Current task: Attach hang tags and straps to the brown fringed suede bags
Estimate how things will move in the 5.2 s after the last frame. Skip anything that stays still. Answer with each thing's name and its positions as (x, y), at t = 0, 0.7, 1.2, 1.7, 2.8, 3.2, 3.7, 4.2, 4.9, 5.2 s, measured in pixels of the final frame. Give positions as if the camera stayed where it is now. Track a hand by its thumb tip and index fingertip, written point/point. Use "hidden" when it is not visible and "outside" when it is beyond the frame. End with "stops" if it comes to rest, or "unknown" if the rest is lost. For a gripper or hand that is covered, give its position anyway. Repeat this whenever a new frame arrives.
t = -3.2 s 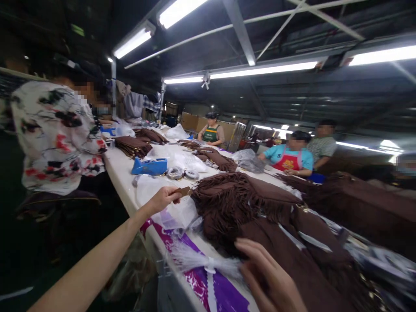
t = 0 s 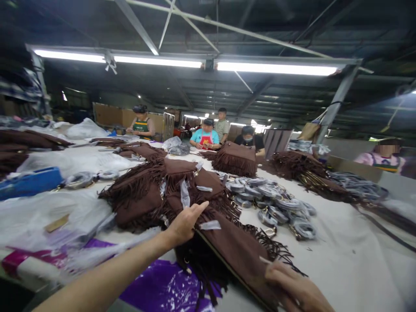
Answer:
brown cardboard hang tag: hidden (285, 300) (272, 252) outside (224, 285) (223, 279) (222, 274) (224, 260) (227, 247) (225, 244)
brown fringed suede bag: (237, 250) (236, 248) (236, 248) (236, 248) (240, 246) (242, 245) (242, 245) (239, 241) (229, 244) (224, 242)
left hand: (194, 226)/(210, 201) (198, 239)/(217, 219) (209, 264)/(229, 242) (212, 264)/(208, 274) (199, 238)/(199, 238) (192, 231)/(199, 230) (202, 235)/(202, 233) (197, 223)/(199, 225) (197, 221)/(201, 222) (198, 221)/(201, 222)
right hand: (265, 283)/(255, 288) (295, 300)/(288, 296) (273, 261)/(274, 280) outside/(256, 309) (217, 253)/(211, 254) (217, 245)/(211, 250) (215, 245)/(211, 251) (209, 224)/(208, 231) (209, 222)/(209, 227) (205, 219)/(206, 225)

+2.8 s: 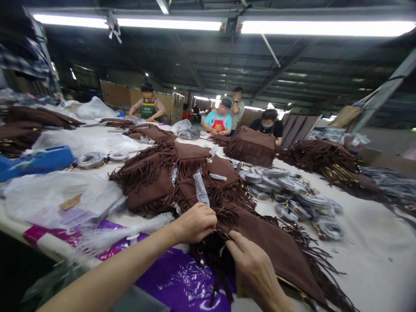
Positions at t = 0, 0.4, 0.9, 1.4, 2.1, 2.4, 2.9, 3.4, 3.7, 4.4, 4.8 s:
brown cardboard hang tag: (242, 284) (242, 280) (241, 275) (244, 261) (245, 245) (244, 241) hidden hidden hidden (237, 243) (243, 244)
brown fringed suede bag: (263, 247) (267, 247) (266, 247) (262, 242) (248, 242) (243, 239) (242, 237) (242, 235) (240, 234) (244, 241) (252, 241)
left hand: (214, 231)/(213, 231) (205, 223)/(214, 222) (217, 228)/(216, 226) (211, 214)/(213, 217) (211, 212)/(215, 214) (212, 212)/(215, 213) (212, 212)/(216, 213) (212, 211)/(217, 213) (211, 211)/(217, 214) (206, 210)/(211, 211) (206, 209)/(210, 210)
right hand: (234, 249)/(226, 248) (235, 242)/(227, 246) (233, 241)/(227, 247) (227, 219)/(225, 226) (225, 215)/(224, 220) (221, 212)/(221, 218) (222, 211)/(220, 217) (220, 212)/(219, 218) (218, 211)/(219, 217) (211, 212)/(219, 219) (216, 212)/(218, 218)

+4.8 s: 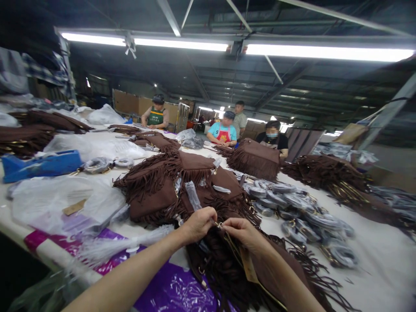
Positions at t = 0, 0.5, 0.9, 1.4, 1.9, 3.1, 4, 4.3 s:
left hand: (210, 223)/(214, 225) (209, 225)/(216, 224) (216, 229)/(220, 233) (213, 205)/(210, 212) (218, 223)/(218, 225) (214, 224)/(214, 227) (218, 229)/(221, 229) (225, 237)/(227, 232)
right hand: (221, 227)/(223, 234) (221, 232)/(219, 237) (220, 233)/(217, 238) (216, 221)/(214, 224) (217, 218)/(218, 221) (216, 220)/(218, 219) (227, 231)/(226, 237) (224, 225)/(222, 224)

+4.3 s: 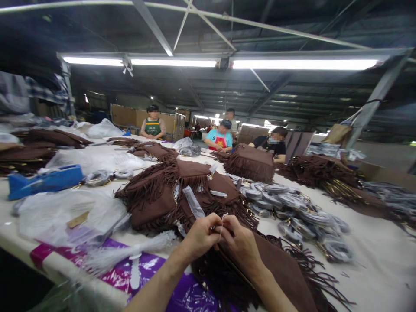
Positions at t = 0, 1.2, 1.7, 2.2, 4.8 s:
bundle of clear plastic tag fasteners: (129, 251) (126, 255) (154, 239) (141, 247) (125, 244)
left hand: (221, 237)/(223, 232) (144, 246)/(147, 248) unknown
right hand: (220, 226)/(219, 226) (199, 255)/(192, 252) (171, 229)/(171, 237) (169, 231)/(166, 233) (308, 201)/(306, 208)

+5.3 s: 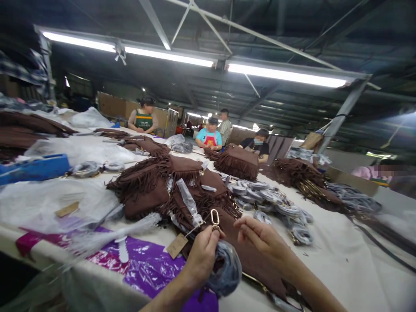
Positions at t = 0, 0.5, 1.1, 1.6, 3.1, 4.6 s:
brown fringed suede bag: (247, 251) (247, 251) (247, 251) (247, 251) (250, 236) (250, 239)
coiled plastic-wrapped strap with gold clasps: (223, 267) (223, 269) (223, 281) (239, 287) (254, 286) (226, 276)
left hand: (218, 230)/(224, 240) (225, 242)/(233, 243) (231, 242)/(229, 262) (258, 238)/(250, 254) (216, 209)/(215, 216) (221, 225)/(225, 229)
right hand: (239, 225)/(234, 233) (234, 245)/(231, 250) (235, 249)/(231, 250) (254, 250)/(247, 250) (226, 233)/(229, 241) (222, 228)/(224, 238)

